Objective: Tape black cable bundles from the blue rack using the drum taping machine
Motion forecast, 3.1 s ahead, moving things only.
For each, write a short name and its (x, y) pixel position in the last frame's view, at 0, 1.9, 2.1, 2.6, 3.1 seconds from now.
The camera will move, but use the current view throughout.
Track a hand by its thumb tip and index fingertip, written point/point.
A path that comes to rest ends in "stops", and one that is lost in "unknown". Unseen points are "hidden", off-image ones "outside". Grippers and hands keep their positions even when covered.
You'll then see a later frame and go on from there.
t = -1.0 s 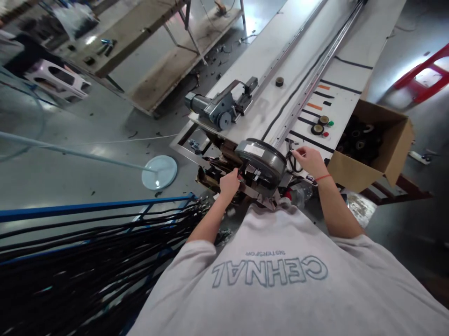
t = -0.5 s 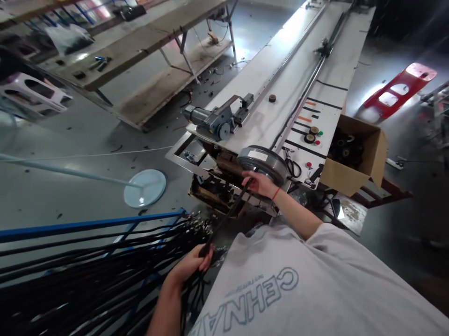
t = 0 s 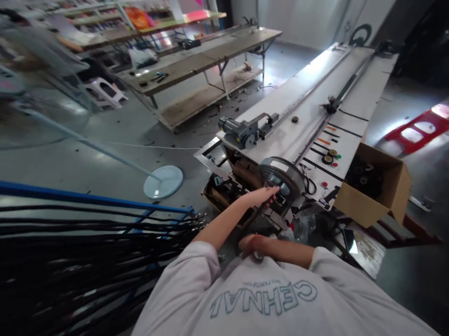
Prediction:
black cable bundle with connectors: (267, 205) (221, 226) outside hidden hidden
left hand: (279, 186)/(277, 196) (215, 222)/(232, 232) unknown
right hand: (234, 264)/(240, 253) (260, 256)/(244, 251) (237, 288)/(246, 269) unknown

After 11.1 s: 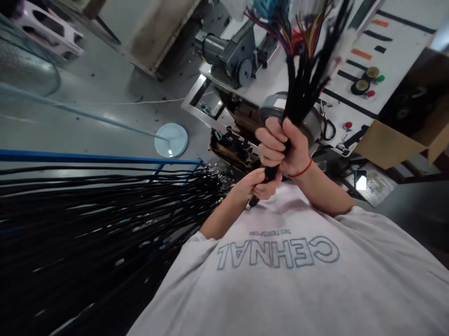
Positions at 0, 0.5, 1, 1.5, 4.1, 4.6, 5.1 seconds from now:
black cable bundle with connectors: (272, 168) (273, 160) (260, 175) (256, 155) hidden hidden (275, 113)
dark metal sliding clamp with long lever: hidden (348, 47) (348, 47) (348, 47) (328, 67) (297, 110) (312, 90)
left hand: (264, 172)/(274, 183) (264, 170)/(266, 176) (243, 191)/(240, 198) (255, 154)/(255, 156) unknown
right hand: (294, 109)/(283, 131) (328, 82)/(308, 100) (272, 136)/(274, 141) (267, 127)/(265, 125) (306, 54)/(323, 53) (304, 76)/(305, 87) (340, 80)/(335, 70)

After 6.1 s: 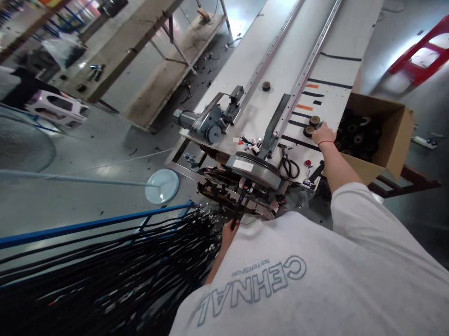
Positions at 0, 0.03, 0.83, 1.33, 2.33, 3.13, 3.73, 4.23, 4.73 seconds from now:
black cable bundle with connectors: hidden hidden (245, 187) (244, 192) (244, 200) (248, 195) (246, 199) (243, 198) (247, 195)
right hand: (316, 132)/(322, 126) (316, 132)/(322, 126) (309, 156)/(328, 152) stops

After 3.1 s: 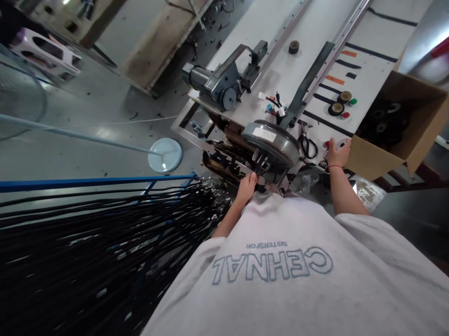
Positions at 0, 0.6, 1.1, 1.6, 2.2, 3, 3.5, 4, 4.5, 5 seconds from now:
black cable bundle with connectors: (256, 171) (252, 176) (250, 174) (254, 172) (252, 181) (253, 169) (253, 175) (253, 179) (254, 168) (255, 168)
left hand: (254, 172)/(254, 183) (249, 189)/(245, 196) (251, 180)/(250, 186) (258, 182)/(257, 186) (251, 197)/(248, 203) (238, 158)/(245, 159) (256, 176)/(258, 181) (241, 201)/(241, 209) (249, 183)/(251, 191) (258, 173)/(255, 175)

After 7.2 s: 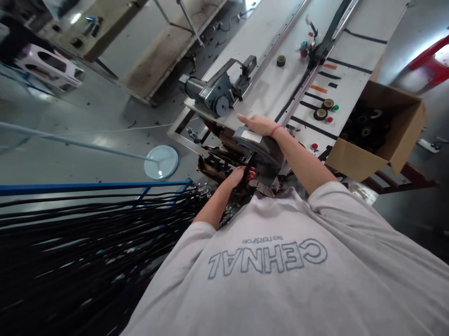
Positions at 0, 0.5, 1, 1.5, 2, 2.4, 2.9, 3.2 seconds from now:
black cable bundle with connectors: (248, 166) (282, 118) (273, 116) (273, 116) (277, 121) (279, 120) (279, 122) (278, 126)
black scissors: hidden hidden (294, 153) (252, 170) (306, 164) (294, 151) stops
left hand: (250, 167)/(254, 170) (256, 162)/(253, 167) (241, 154)/(235, 152) (237, 152)/(228, 140) (251, 163)/(254, 160) (257, 157)/(259, 165) (253, 167)/(254, 167) (246, 174)/(248, 188)

